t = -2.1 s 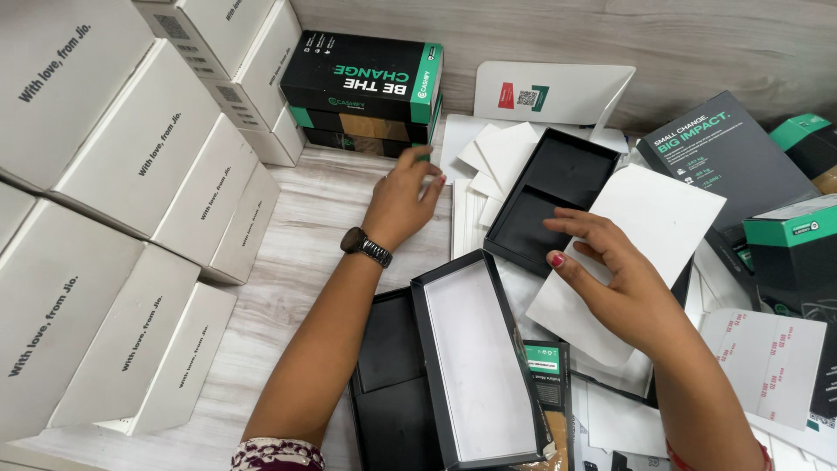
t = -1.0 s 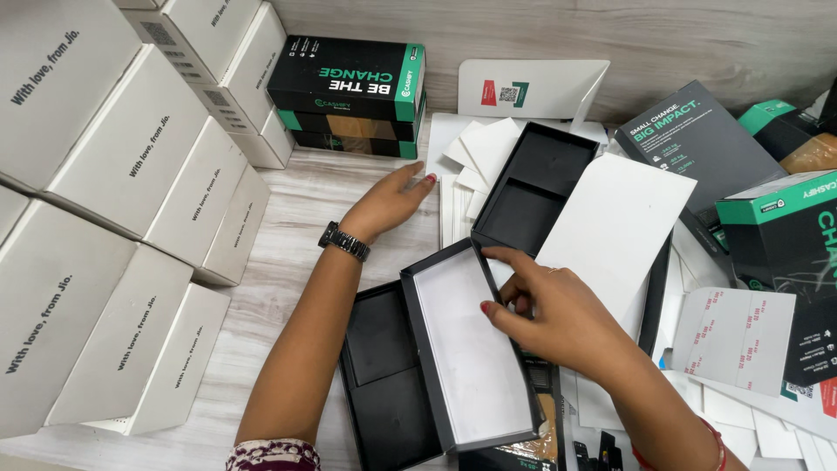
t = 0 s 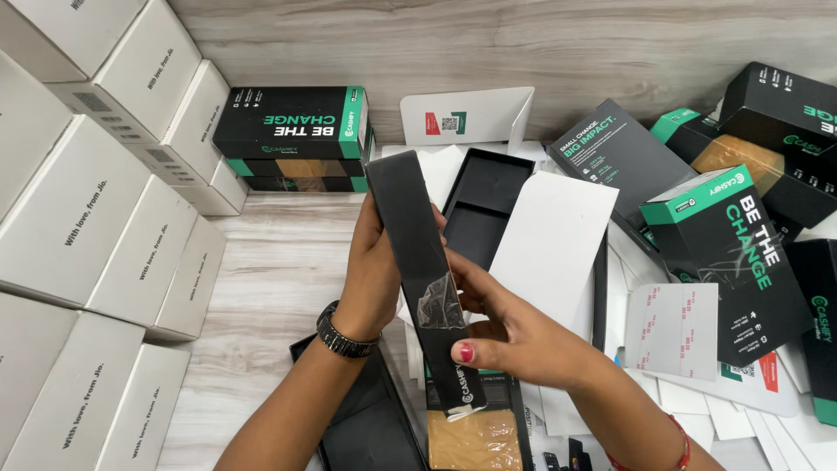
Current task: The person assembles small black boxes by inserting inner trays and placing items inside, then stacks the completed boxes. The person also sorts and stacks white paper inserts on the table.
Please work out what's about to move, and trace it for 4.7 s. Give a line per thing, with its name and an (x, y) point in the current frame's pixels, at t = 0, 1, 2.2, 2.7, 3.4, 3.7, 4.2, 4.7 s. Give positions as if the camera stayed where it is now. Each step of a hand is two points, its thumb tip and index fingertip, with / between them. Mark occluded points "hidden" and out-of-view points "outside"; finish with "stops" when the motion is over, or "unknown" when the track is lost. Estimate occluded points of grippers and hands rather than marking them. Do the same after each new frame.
shallow black box base with brown and clear tape: (425, 281) (508, 185) (496, 200) (472, 201) (475, 222) (480, 237) (377, 259) (377, 259)
black box base with inner tray: (484, 207) (460, 227) (427, 189) (416, 209) (339, 178) (288, 165) (435, 226) (452, 234)
black and green box lid with clear tape: (730, 262) (730, 262) (730, 262) (730, 262) (730, 262) (730, 262) (721, 258) (689, 248)
left hand: (404, 204)/(410, 179) (427, 251)/(422, 239) (404, 219)/(442, 192) (427, 240)/(450, 257) (314, 181)/(368, 163) (265, 184)/(300, 158) (386, 205)/(424, 204) (400, 213)/(456, 215)
right hand: (465, 342)/(442, 260) (522, 234)/(528, 186) (486, 269)/(535, 171) (468, 299)/(508, 179) (479, 292)/(506, 199) (493, 293)/(519, 207) (721, 294)/(776, 220) (664, 289)/(742, 184)

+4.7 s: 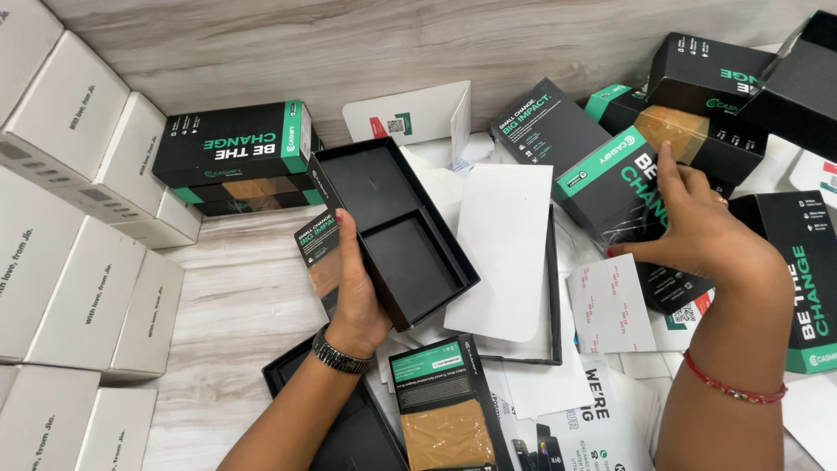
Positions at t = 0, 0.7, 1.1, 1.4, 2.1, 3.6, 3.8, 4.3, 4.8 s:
black box base with inner tray: (395, 232) (423, 257) (389, 241) (386, 236) hidden hidden hidden hidden hidden
black and green box lid with clear tape: (634, 216) (484, 232) (426, 259) (429, 261) (412, 261) (219, 138) (221, 136) (209, 121) (209, 115)
left hand: (341, 217)/(404, 212) (399, 253)/(459, 262) (393, 257)/(444, 243) (394, 262)/(441, 247) (379, 273)/(440, 274) (219, 180)/(170, 189) (213, 182)/(151, 193) (247, 187)/(197, 161) (255, 194)/(194, 156)
right hand: (615, 258)/(673, 149) (513, 252)/(529, 142) (454, 277)/(461, 176) (452, 281)/(458, 179) (429, 290)/(441, 190) (295, 174)/(290, 111) (292, 200)/(253, 146) (279, 193)/(230, 133) (289, 190)/(236, 124)

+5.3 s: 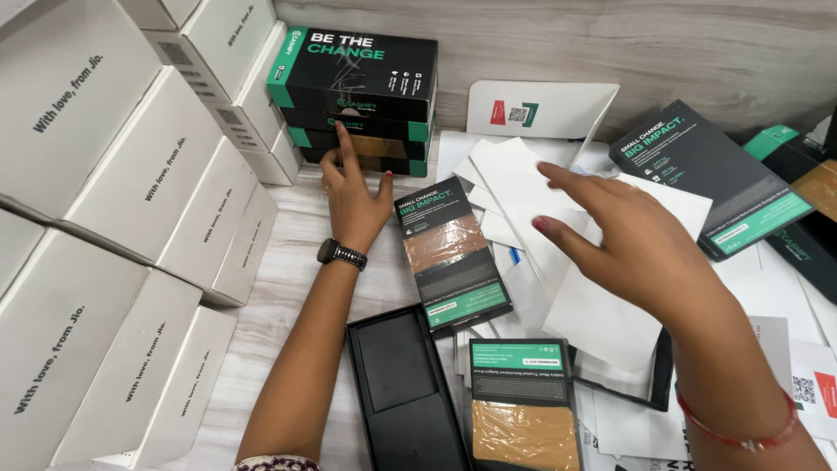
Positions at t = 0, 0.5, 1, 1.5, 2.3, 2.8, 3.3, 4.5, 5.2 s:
shallow black box base with brown and clear tape: (451, 255) (471, 266) (479, 242) (506, 220) (533, 276) (584, 272) (598, 278) hidden hidden
black and green box lid with brown tape: hidden hidden outside outside (644, 301) (655, 270) (653, 274) (610, 222) (535, 101)
left hand: (389, 176)/(338, 123) (519, 270)/(458, 203) (510, 252)/(466, 162) (476, 199)/(529, 166) (534, 258)/(588, 282) (608, 296)/(563, 168) (643, 311)/(567, 174) (588, 247)/(551, 188) (402, 134)/(391, 101)
right hand: (533, 227)/(539, 172) (610, 341)/(611, 268) outside outside (767, 227)/(750, 204) (688, 311)/(662, 206) (679, 315)/(652, 213) (590, 315)/(678, 191) (642, 162)/(623, 136)

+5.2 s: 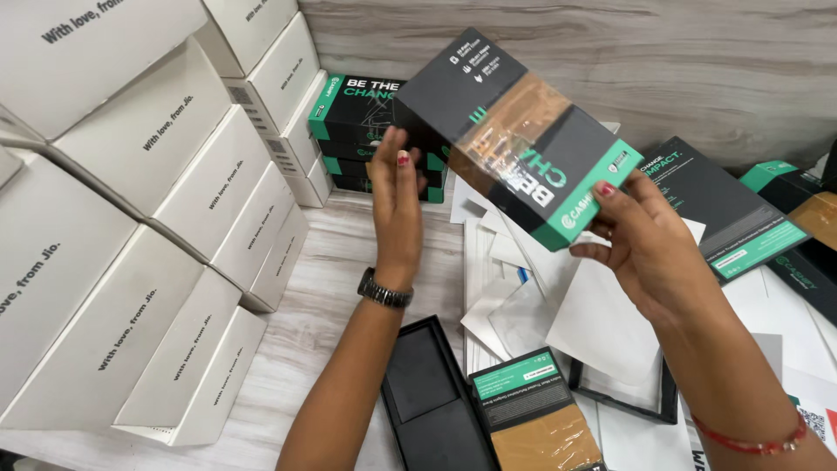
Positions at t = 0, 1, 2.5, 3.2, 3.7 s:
black and green box lid with brown tape: (517, 137) (382, 97) stops
white folded paper insert: (612, 314) (612, 314) (612, 314) (670, 238) (564, 208)
left hand: (404, 162)/(398, 135) (390, 198)/(366, 154) (396, 200)/(402, 184) (439, 208)/(448, 204) (539, 299)/(541, 264)
right hand: (603, 188)/(593, 168) (407, 140)/(395, 102) (781, 260)/(811, 212) (687, 239)/(685, 230) (576, 351)/(585, 324)

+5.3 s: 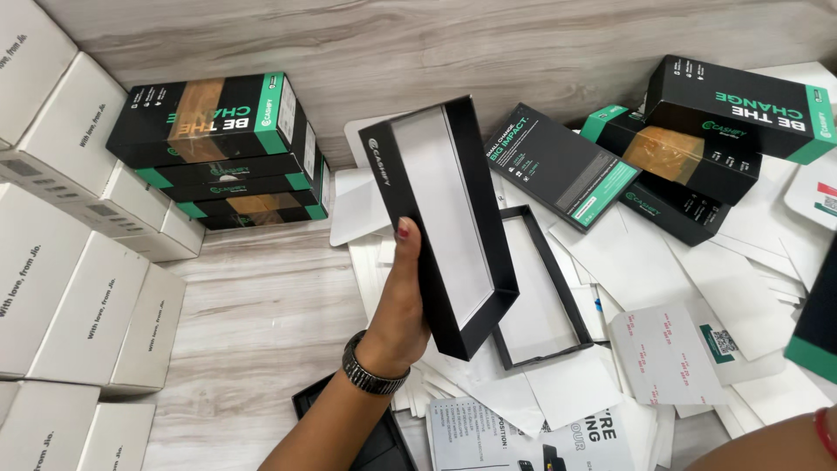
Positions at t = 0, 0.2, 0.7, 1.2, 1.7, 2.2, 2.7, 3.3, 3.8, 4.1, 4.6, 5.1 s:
black box base with wide brown tape: (438, 225) (464, 245) (458, 263) hidden hidden hidden hidden hidden hidden hidden hidden hidden
black and green Cashify box lid: hidden (777, 249) (504, 271) (467, 267) (387, 234) (367, 215) (344, 203) (195, 106) (176, 95) (164, 97) (165, 103) (173, 95)
left hand: (401, 229)/(452, 217) (445, 254)/(463, 230) (462, 286)/(462, 227) (451, 293)/(462, 229) (294, 238)/(382, 210) (280, 213)/(299, 186) (247, 211)/(270, 182) (165, 193)/(174, 181) (167, 196)/(184, 179) (182, 197)/(198, 180) (185, 199)/(210, 179) (233, 183)/(269, 149)

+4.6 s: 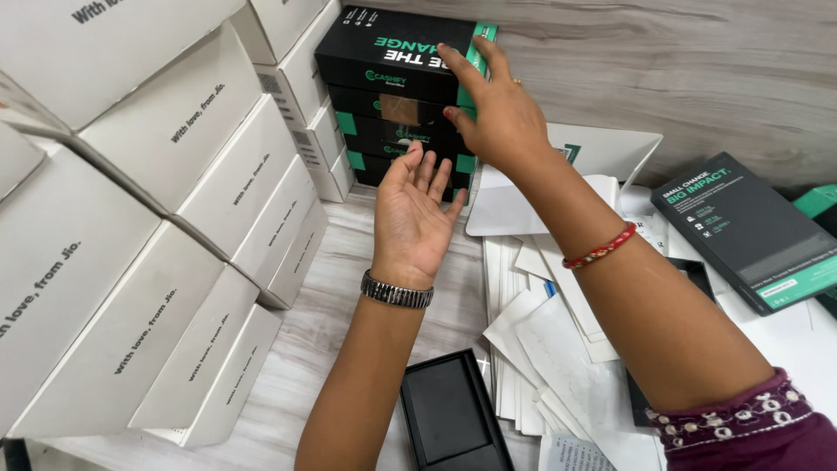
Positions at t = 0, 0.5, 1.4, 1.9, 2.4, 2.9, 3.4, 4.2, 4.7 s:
black box base with white interior: (674, 327) (674, 327) (649, 333) (631, 341) (615, 330) (574, 287) (553, 275) (574, 303) (580, 301)
dark grey 'Big Impact' box base: (745, 232) (745, 232) (745, 232) (745, 232) (833, 199) (650, 270) (611, 273) (703, 291) (703, 291)
left hand: (414, 152)/(420, 138) (492, 154)/(514, 129) (655, 287)/(676, 298) (648, 295)/(629, 310) (618, 284)/(619, 298) (585, 268)/(590, 254) (579, 274)/(596, 257) (558, 275)/(585, 269) (575, 277)/(598, 279)
right hand: (447, 112)/(447, 46) (663, 283)/(666, 221) (722, 333)/(732, 267) outside outside (702, 345)/(708, 254) (626, 372)/(661, 255) outside outside

